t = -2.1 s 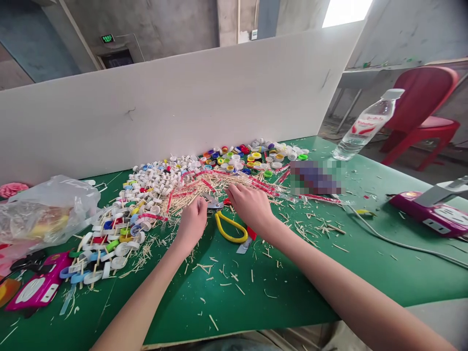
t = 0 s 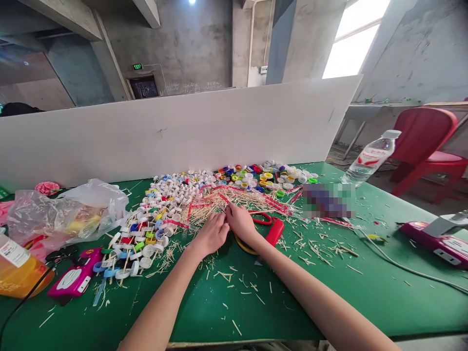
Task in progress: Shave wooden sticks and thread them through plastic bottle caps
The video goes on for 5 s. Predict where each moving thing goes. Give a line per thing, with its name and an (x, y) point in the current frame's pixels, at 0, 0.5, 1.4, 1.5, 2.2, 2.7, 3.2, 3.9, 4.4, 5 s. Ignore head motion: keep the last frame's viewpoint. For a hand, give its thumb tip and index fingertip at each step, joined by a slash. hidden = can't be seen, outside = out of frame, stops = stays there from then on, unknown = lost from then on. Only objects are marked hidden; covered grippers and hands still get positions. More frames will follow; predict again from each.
white bottle cap: (226, 221) (225, 218) hidden hidden hidden hidden (221, 224) (215, 213) (223, 234) hidden
left hand: (227, 224)/(229, 225) (222, 219)/(225, 225) (223, 220)/(227, 223) (222, 221)/(227, 222) (220, 221)/(226, 222) (225, 220)/(225, 220) (219, 218)/(222, 221) (208, 206)/(211, 208) (191, 201)/(196, 203) unknown
right hand: (229, 207)/(228, 214) (229, 208)/(227, 214) (227, 209)/(226, 215) (227, 209)/(226, 215) (221, 217)/(224, 209) unknown

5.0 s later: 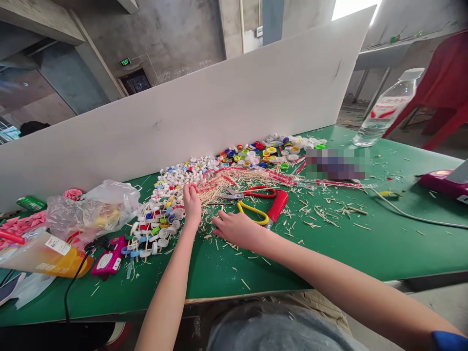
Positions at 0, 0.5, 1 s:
right hand: (215, 232)/(217, 226) (221, 202)/(223, 201) (195, 194)/(198, 195)

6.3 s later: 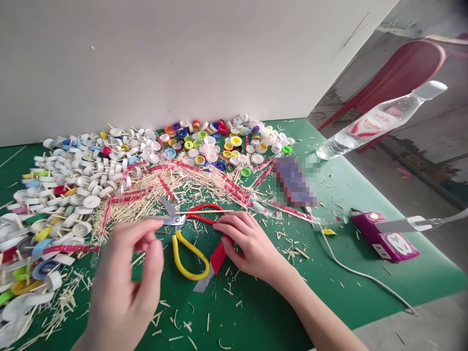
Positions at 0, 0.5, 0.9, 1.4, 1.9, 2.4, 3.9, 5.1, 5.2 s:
red utility knife: (216, 260) (220, 258) (230, 252) (275, 229) (254, 191) (241, 190) (247, 206) (237, 200) (235, 200)
thin wooden stick: (203, 212) (211, 211) (221, 208) (214, 211) (215, 187) (231, 193) (228, 195) (225, 204) (224, 203)
smartphone in red case: (294, 181) (294, 181) (294, 181) (294, 181) (294, 181) (294, 181) (293, 206) (293, 212) (293, 212)
left hand: (155, 254)/(158, 230) (191, 228)/(192, 216) (207, 213)/(213, 206) (203, 201)/(210, 198) (217, 199)/(214, 191) (238, 197)/(233, 201) (241, 199)/(227, 209) (244, 209)/(235, 206) (244, 208)/(236, 207)
right hand: (227, 241)/(213, 230) (235, 255)/(223, 246) (243, 249)/(235, 244) (287, 223)/(277, 224) (261, 188)/(255, 204) (237, 196)/(240, 187) (288, 216)/(314, 201) (234, 202)/(239, 206) (235, 201)/(240, 205)

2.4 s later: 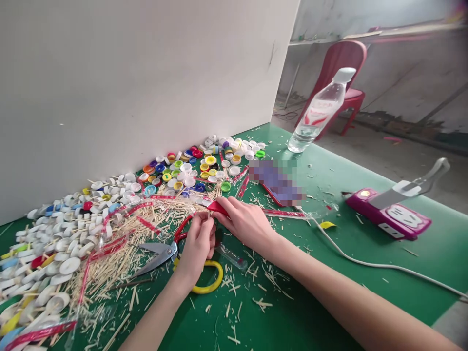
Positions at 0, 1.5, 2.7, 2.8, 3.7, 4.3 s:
red utility knife: (218, 208) (225, 223) (216, 219) (215, 220) (207, 235) (205, 240)
thin wooden stick: (206, 214) (203, 216) (202, 227) (202, 226) (199, 252) (198, 248)
smartphone in red case: (276, 182) (279, 209) (278, 215) stops
left hand: (213, 216)/(212, 221) (216, 218)/(208, 232) (219, 227)/(215, 226) (220, 226)/(216, 226) (213, 245)/(218, 245) (215, 244)/(215, 248)
right hand: (214, 215)/(217, 205) (274, 221)/(294, 197) (212, 222)/(220, 224) (213, 221)/(221, 223) (203, 241)/(212, 237) (202, 244)/(208, 237)

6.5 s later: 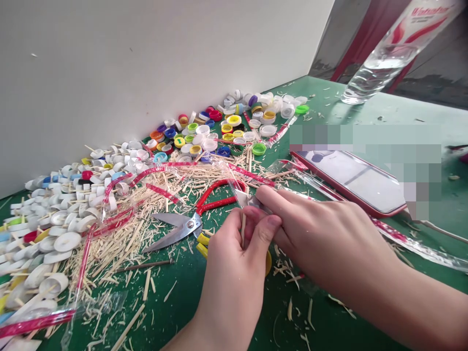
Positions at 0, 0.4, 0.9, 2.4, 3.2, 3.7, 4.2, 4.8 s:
red utility knife: (253, 202) (255, 202) (256, 190) (250, 215) (255, 213) (262, 206) stops
thin wooden stick: (244, 224) (245, 225) (240, 197) (241, 228) (244, 229) (247, 228) stops
left hand: (277, 209)/(268, 231) (279, 207)/(268, 234) (254, 205)/(254, 210) (278, 219)/(266, 229) (279, 216)/(265, 235) (280, 210)/(270, 230) stops
right hand: (264, 213)/(259, 200) (263, 208)/(267, 199) (255, 198)/(265, 195) (246, 224)/(262, 221) (269, 213)/(279, 227) (276, 209)/(284, 223) (294, 211)/(288, 224) (295, 210)/(290, 222)

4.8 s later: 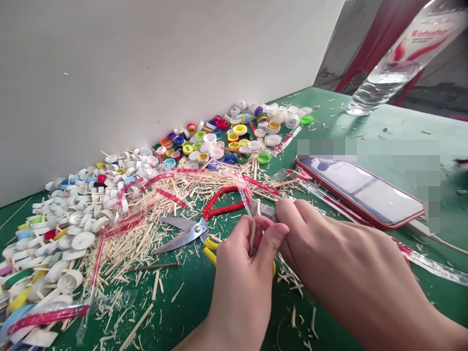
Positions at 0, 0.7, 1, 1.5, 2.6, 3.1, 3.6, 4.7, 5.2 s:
red utility knife: (268, 213) (272, 199) (259, 217) (258, 224) (260, 219) (262, 217) (266, 212) (260, 218) (260, 222)
thin wooden stick: (253, 233) (247, 222) (246, 233) (248, 234) (249, 231) (249, 231) (250, 230) (248, 234) (245, 240)
left hand: (284, 216)/(277, 239) (264, 215)/(253, 250) (271, 223)/(261, 249) (292, 239)/(272, 251) (291, 230)/(278, 250) (287, 226)/(279, 247) (287, 222)/(283, 244) (290, 225)/(267, 259) (299, 246)/(271, 252)
right hand: (298, 220)/(294, 231) (267, 209)/(288, 215) (258, 223)/(275, 228) (255, 234)/(275, 234) (274, 222)/(275, 222) (282, 220)/(282, 232) (297, 223)/(287, 229) (267, 226)/(276, 230) (258, 230)/(271, 229)

